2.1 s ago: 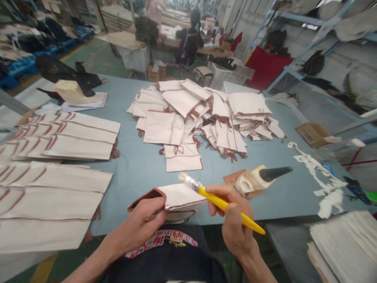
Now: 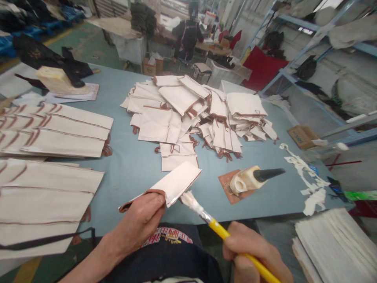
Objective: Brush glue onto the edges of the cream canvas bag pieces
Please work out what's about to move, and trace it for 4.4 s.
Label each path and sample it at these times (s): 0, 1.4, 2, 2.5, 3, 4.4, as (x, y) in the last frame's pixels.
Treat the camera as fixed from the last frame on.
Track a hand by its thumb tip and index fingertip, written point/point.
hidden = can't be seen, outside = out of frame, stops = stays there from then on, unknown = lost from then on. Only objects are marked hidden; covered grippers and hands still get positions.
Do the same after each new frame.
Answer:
yellow-handled glue brush: (224, 233) (218, 212) (201, 221) (207, 189) (210, 214) (212, 183)
cream canvas bag piece with brown lining: (166, 189) (168, 188) (166, 185) (178, 200) (177, 211) (184, 214)
left hand: (162, 201)/(163, 216) (162, 200)/(164, 216) (158, 200)/(162, 214) (175, 190)/(172, 196) (177, 199)/(178, 199) (179, 204)/(182, 209)
right hand: (241, 253)/(224, 244) (230, 194)/(220, 209) (203, 210)/(193, 221) (210, 187)/(203, 192) (215, 217)/(203, 218) (209, 179)/(201, 177)

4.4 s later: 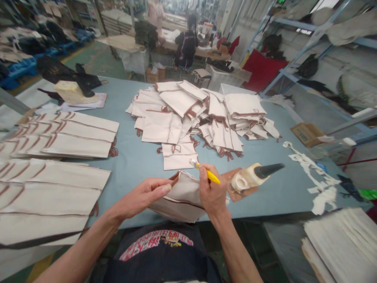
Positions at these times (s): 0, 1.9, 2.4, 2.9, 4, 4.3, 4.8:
yellow-handled glue brush: (206, 172) (205, 196) (192, 199) (195, 200) (196, 163) (199, 171) (202, 167)
cream canvas bag piece with brown lining: (180, 200) (166, 183) (165, 182) (167, 181) (182, 199) stops
right hand: (202, 168)/(196, 168) (192, 199)/(196, 198) (181, 198)/(187, 199) (185, 195)/(188, 200) (187, 154)/(192, 170) (186, 163)/(198, 179) (198, 154)/(198, 169)

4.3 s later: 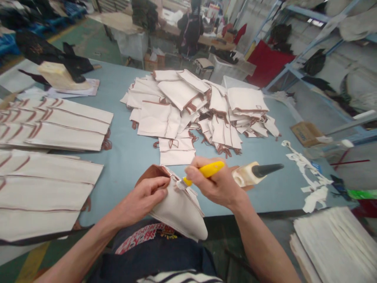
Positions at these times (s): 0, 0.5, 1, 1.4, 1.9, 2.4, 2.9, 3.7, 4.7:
yellow-handled glue brush: (197, 175) (201, 170) (195, 180) (201, 196) (195, 192) (196, 176) (192, 177) (216, 172) (259, 204)
cream canvas bag piece with brown lining: (176, 203) (177, 204) (178, 204) (179, 209) (179, 210) (178, 209) (174, 198) (177, 203) (182, 191)
left hand: (172, 192)/(171, 199) (172, 190)/(173, 196) (169, 184)/(171, 187) (169, 188)/(174, 185) (169, 189)/(172, 191) (167, 192)/(171, 191) (178, 185)/(181, 190) (171, 205)/(162, 216) (193, 198)/(191, 196)
right hand: (183, 166)/(196, 183) (197, 156)/(195, 172) (194, 178)/(188, 183) (195, 214)/(191, 200) (189, 207)/(185, 201) (190, 180)/(184, 178) (187, 174)/(181, 173) (218, 168)/(206, 168) (271, 203)/(259, 202)

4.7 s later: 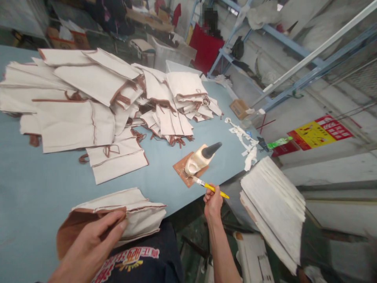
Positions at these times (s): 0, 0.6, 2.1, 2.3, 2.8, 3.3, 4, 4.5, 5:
yellow-handled glue brush: (210, 187) (201, 173) (200, 170) (200, 177) (204, 177) (206, 181) (205, 177) (113, 216) (133, 200)
cream canvas bag piece with brown lining: (112, 221) (133, 209) (120, 211) (120, 211) (122, 211) (121, 213) (116, 210) (87, 225) (41, 234)
left hand: (129, 223)/(129, 218) (153, 204)/(149, 206) (142, 204)/(143, 204) (143, 204)/(144, 204) (147, 203)/(148, 203) (145, 206)/(148, 206) (122, 202)/(125, 210) (61, 228)/(78, 231) (43, 254)/(57, 265)
right hand: (217, 183)/(210, 185) (202, 169)/(195, 172) (197, 170)/(196, 169) (199, 179)/(196, 176) (203, 180)/(200, 177) (207, 178)/(204, 179) (205, 173)/(202, 175) (116, 211)/(115, 212) (137, 181)/(142, 192)

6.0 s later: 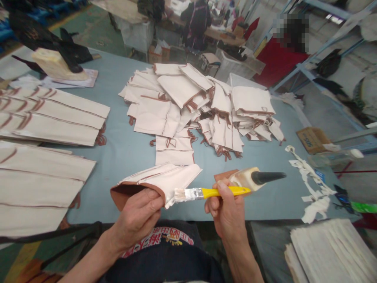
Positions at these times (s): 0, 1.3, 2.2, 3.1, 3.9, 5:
yellow-handled glue brush: (212, 193) (209, 192) (204, 202) (200, 203) (199, 188) (218, 201)
cream canvas bag piece with brown lining: (158, 185) (156, 186) (168, 214) (165, 224) (163, 222) (165, 209)
left hand: (155, 202)/(167, 207) (160, 195)/(169, 196) (162, 198)/(169, 196) (156, 207)/(162, 199) (153, 210)/(161, 200) (157, 211)/(159, 221)
right hand: (214, 182)/(212, 194) (214, 179)/(214, 192) (203, 196)/(200, 198) (199, 205)/(196, 202) (194, 186)/(189, 179) (228, 190)/(213, 196)

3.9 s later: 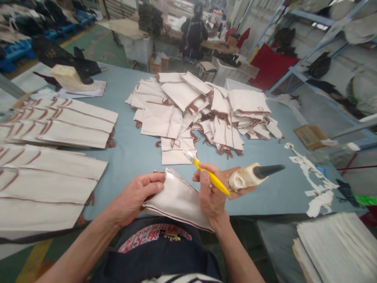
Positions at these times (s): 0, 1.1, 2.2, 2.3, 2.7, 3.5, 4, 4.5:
yellow-handled glue brush: (206, 172) (224, 181) (211, 187) (210, 186) (220, 167) (230, 196) (216, 188) (224, 184)
cream canvas bag piece with brown lining: (178, 200) (178, 193) (168, 182) (168, 182) (185, 192) (195, 204) (193, 206) (192, 205)
left hand: (170, 189)/(174, 185) (171, 195)/(172, 204) (170, 188)/(175, 197) (171, 188)/(176, 197) (178, 182)/(178, 191) (185, 188)/(186, 194) (184, 188)/(187, 192) (179, 189)/(184, 190)
right hand: (202, 171)/(197, 166) (231, 171)/(219, 179) (218, 173)/(209, 186) (216, 174)/(206, 188) (227, 159)/(217, 168) (230, 196)/(219, 198) (220, 194)/(209, 196) (225, 185)/(214, 186)

